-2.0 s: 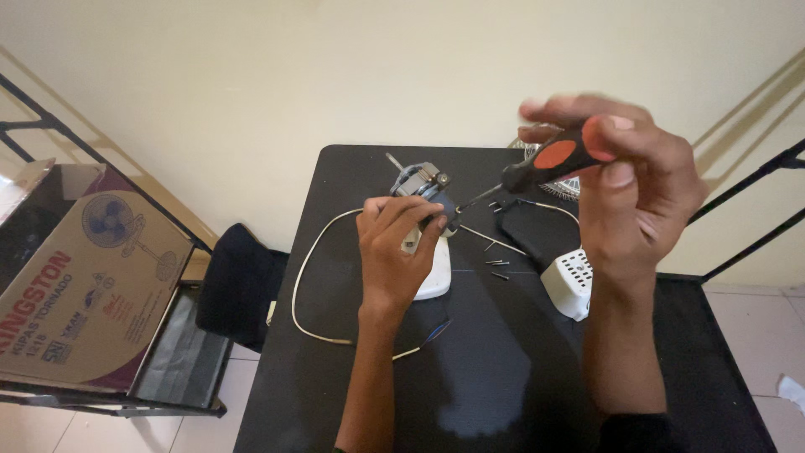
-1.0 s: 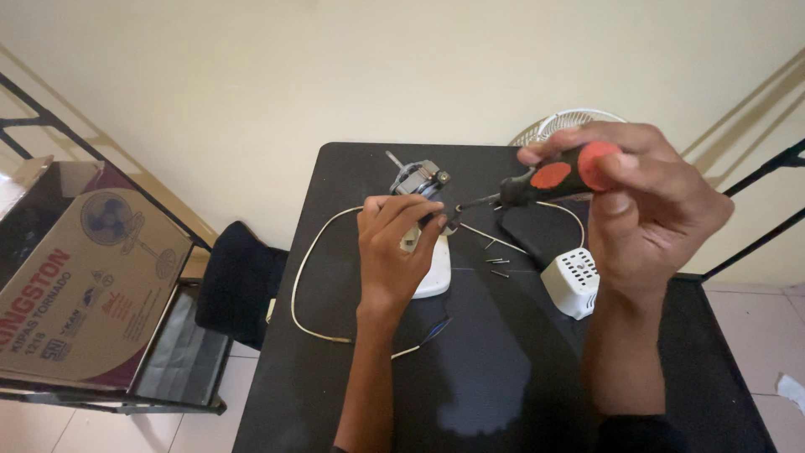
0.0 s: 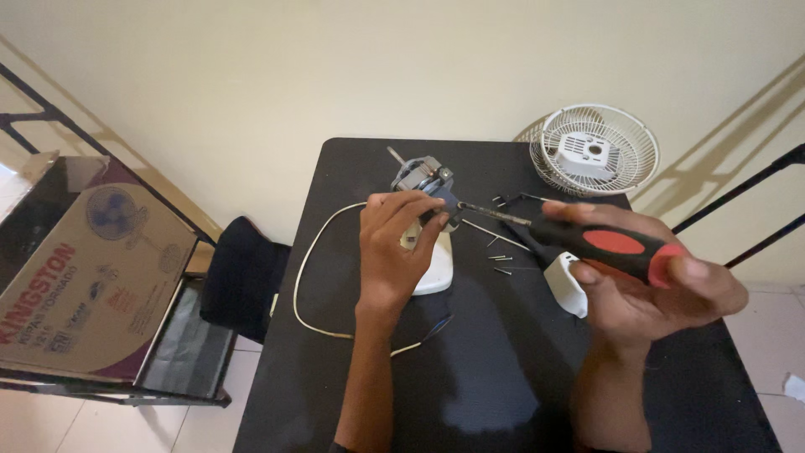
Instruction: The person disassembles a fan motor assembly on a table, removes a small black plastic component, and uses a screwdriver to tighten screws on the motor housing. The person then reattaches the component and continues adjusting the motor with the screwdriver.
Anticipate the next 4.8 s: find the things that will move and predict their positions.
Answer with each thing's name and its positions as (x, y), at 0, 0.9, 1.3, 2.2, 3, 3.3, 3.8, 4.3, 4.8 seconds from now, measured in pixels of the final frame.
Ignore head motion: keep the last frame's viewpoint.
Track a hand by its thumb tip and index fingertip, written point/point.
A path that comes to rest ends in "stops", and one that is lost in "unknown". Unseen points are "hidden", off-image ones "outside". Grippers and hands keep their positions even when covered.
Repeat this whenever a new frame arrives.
red and black screwdriver: (585, 239) (583, 224) (486, 231) (477, 234) (470, 230) (473, 220) (463, 189) (461, 181) (463, 188)
left hand: (443, 216)/(440, 203) (465, 230)/(390, 160) (458, 228)/(405, 163) (444, 231)/(401, 159) (443, 224)/(396, 156) (433, 220)/(389, 155) (437, 228)/(396, 159) (435, 222)/(396, 159) (428, 226)/(395, 156)
right hand: (589, 264)/(673, 248) (560, 200)/(576, 181) (455, 221)/(457, 198) (442, 225)/(447, 200) (436, 218)/(444, 196) (437, 213)/(448, 188) (440, 177)/(429, 148) (442, 176)/(428, 154) (439, 210)/(427, 148)

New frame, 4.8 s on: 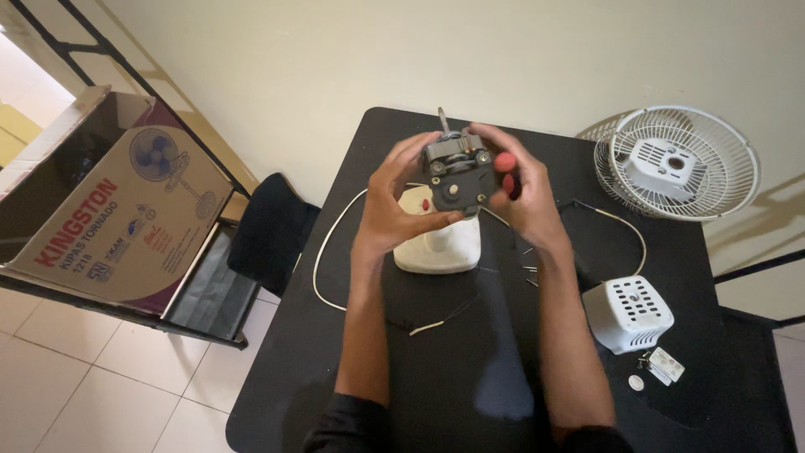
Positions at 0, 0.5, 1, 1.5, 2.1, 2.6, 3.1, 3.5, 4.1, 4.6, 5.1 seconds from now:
red and black screwdriver: (508, 181) (504, 191) (500, 202) (496, 217) (509, 215) (520, 216) (533, 219) (644, 258) (639, 264) (588, 278) (610, 278)
fan motor assembly on white base: (455, 184) (453, 186) (452, 191) (453, 199) (463, 196) (466, 202) (463, 206) (466, 209) (474, 205) stops
left hand: (460, 219)/(437, 134) (454, 222)/(433, 140) (454, 236)/(436, 147) (449, 238)/(435, 160) (450, 230)/(444, 156) (464, 245)/(448, 155) (463, 254)/(447, 155) (461, 231)/(439, 170) (485, 280)/(492, 273) (468, 238)/(452, 204) (485, 240)/(476, 198)
right hand: (476, 201)/(475, 130) (454, 232)/(466, 132) (447, 239)/(471, 138) (452, 243)/(476, 159) (460, 238)/(484, 154) (466, 252)/(486, 152) (475, 239)/(512, 140) (670, 258)/(617, 252) (762, 280)/(692, 248) (597, 305)/(594, 271) (618, 305)/(633, 261)

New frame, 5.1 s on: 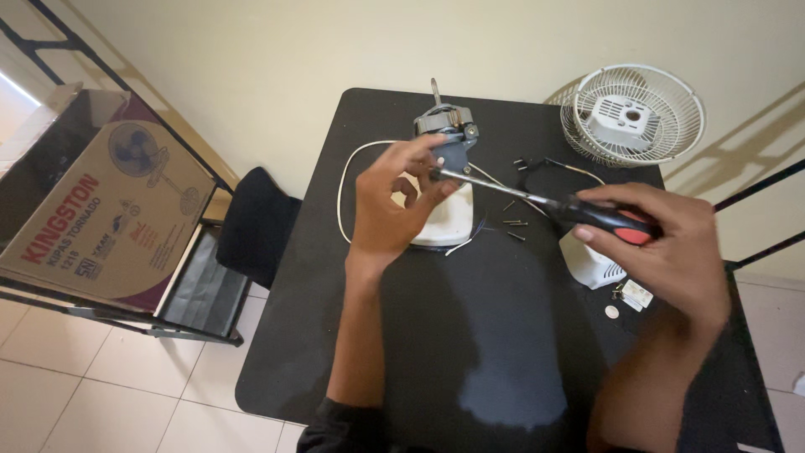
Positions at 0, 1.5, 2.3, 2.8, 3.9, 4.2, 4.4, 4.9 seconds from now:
red and black screwdriver: (569, 210) (582, 55) (566, 66) (533, 139) (545, 80) (549, 85) (547, 87) (541, 98)
left hand: (453, 184)/(442, 144) (435, 232)/(435, 195) (427, 210)/(421, 186) (422, 184)/(414, 166) (467, 197)/(434, 119) (464, 191)/(434, 119) stops
right hand: (577, 234)/(587, 192) (640, 65)/outside (606, 72)/(561, 10) (509, 173)/(570, 77) (542, 95)/outside (522, 102)/(629, 7) (546, 111)/(635, 17) (579, 109)/(620, 42)

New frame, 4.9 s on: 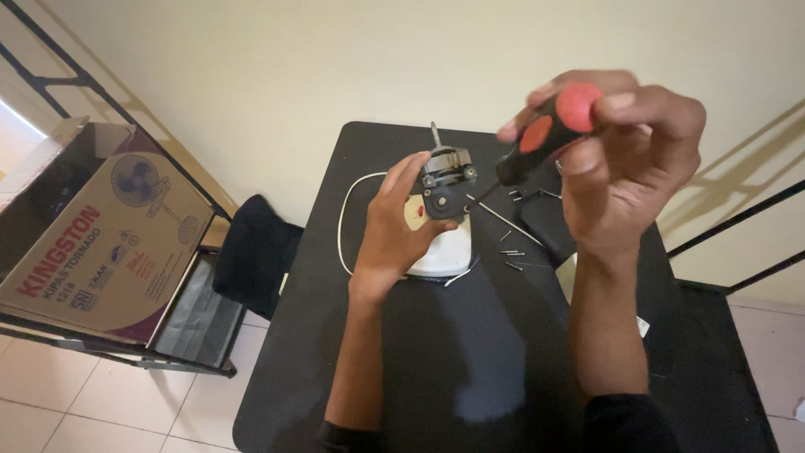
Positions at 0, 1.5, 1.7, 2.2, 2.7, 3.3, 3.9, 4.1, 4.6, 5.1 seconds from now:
red and black screwdriver: (531, 147) (535, 160) (531, 161) (528, 164) (552, 159) (543, 162) (548, 169) (541, 164) (546, 171) (555, 165)
right hand: (566, 158)/(600, 101) (602, 168)/(587, 128) (599, 166)/(589, 125) (576, 182)/(597, 118) (613, 190)/(615, 113) (610, 160)/(595, 124) (593, 182)/(618, 125) (614, 163)/(618, 125) (621, 170)/(614, 145) (570, 182)/(602, 131)

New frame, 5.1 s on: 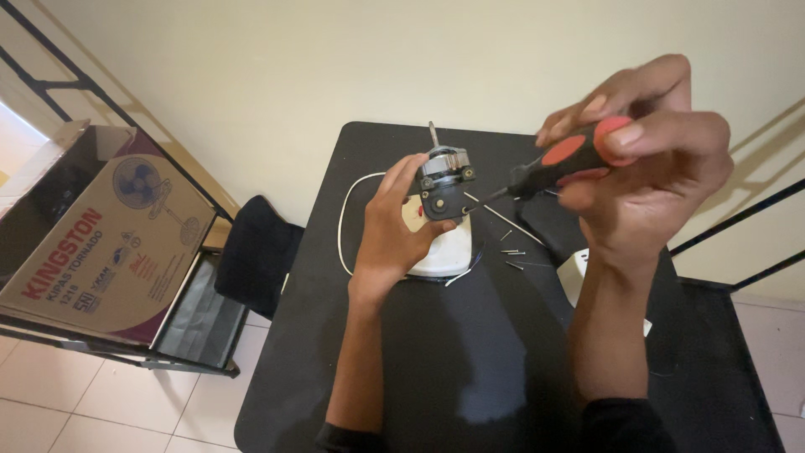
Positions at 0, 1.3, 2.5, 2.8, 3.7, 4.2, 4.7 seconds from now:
red and black screwdriver: (553, 165) (541, 170) (542, 182) (543, 174) (525, 194) (540, 181) (541, 176)
right hand: (569, 182)/(600, 130) (606, 171)/(597, 131) (606, 195)/(601, 152) (609, 180)/(607, 140) (583, 212)/(562, 175) (596, 208)/(592, 155) (601, 205)/(595, 142)

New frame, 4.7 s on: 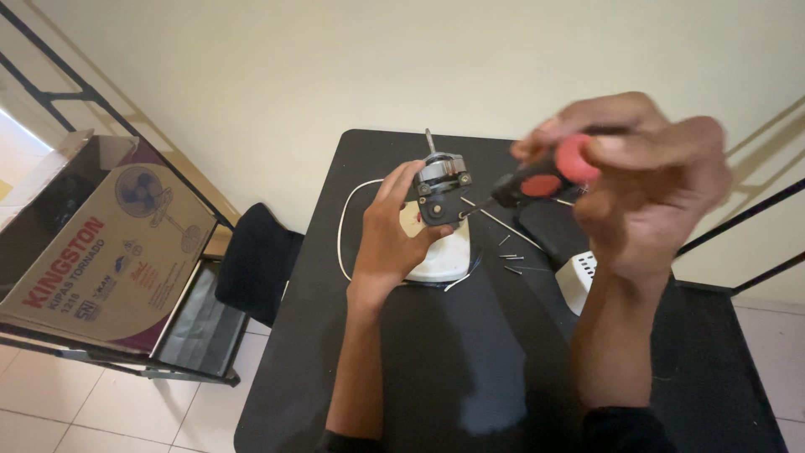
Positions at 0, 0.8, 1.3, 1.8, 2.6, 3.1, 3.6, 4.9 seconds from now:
red and black screwdriver: (531, 181) (532, 181) (523, 180) (520, 175) (492, 170) (480, 161) (457, 165) (455, 148)
left hand: (452, 229)/(422, 162) (449, 229)/(419, 162) (453, 231)/(421, 162) (452, 230)/(421, 164) (451, 238)/(422, 159) (444, 232)/(419, 162) (440, 233)/(417, 161) (402, 211)/(381, 169)
right hand: (590, 209)/(582, 148) (576, 197)/(594, 152) (590, 198)/(586, 158) (583, 178)/(567, 150) (482, 203)/(541, 137) (476, 186)/(513, 129) (478, 187)/(482, 141) (481, 178)/(520, 103)

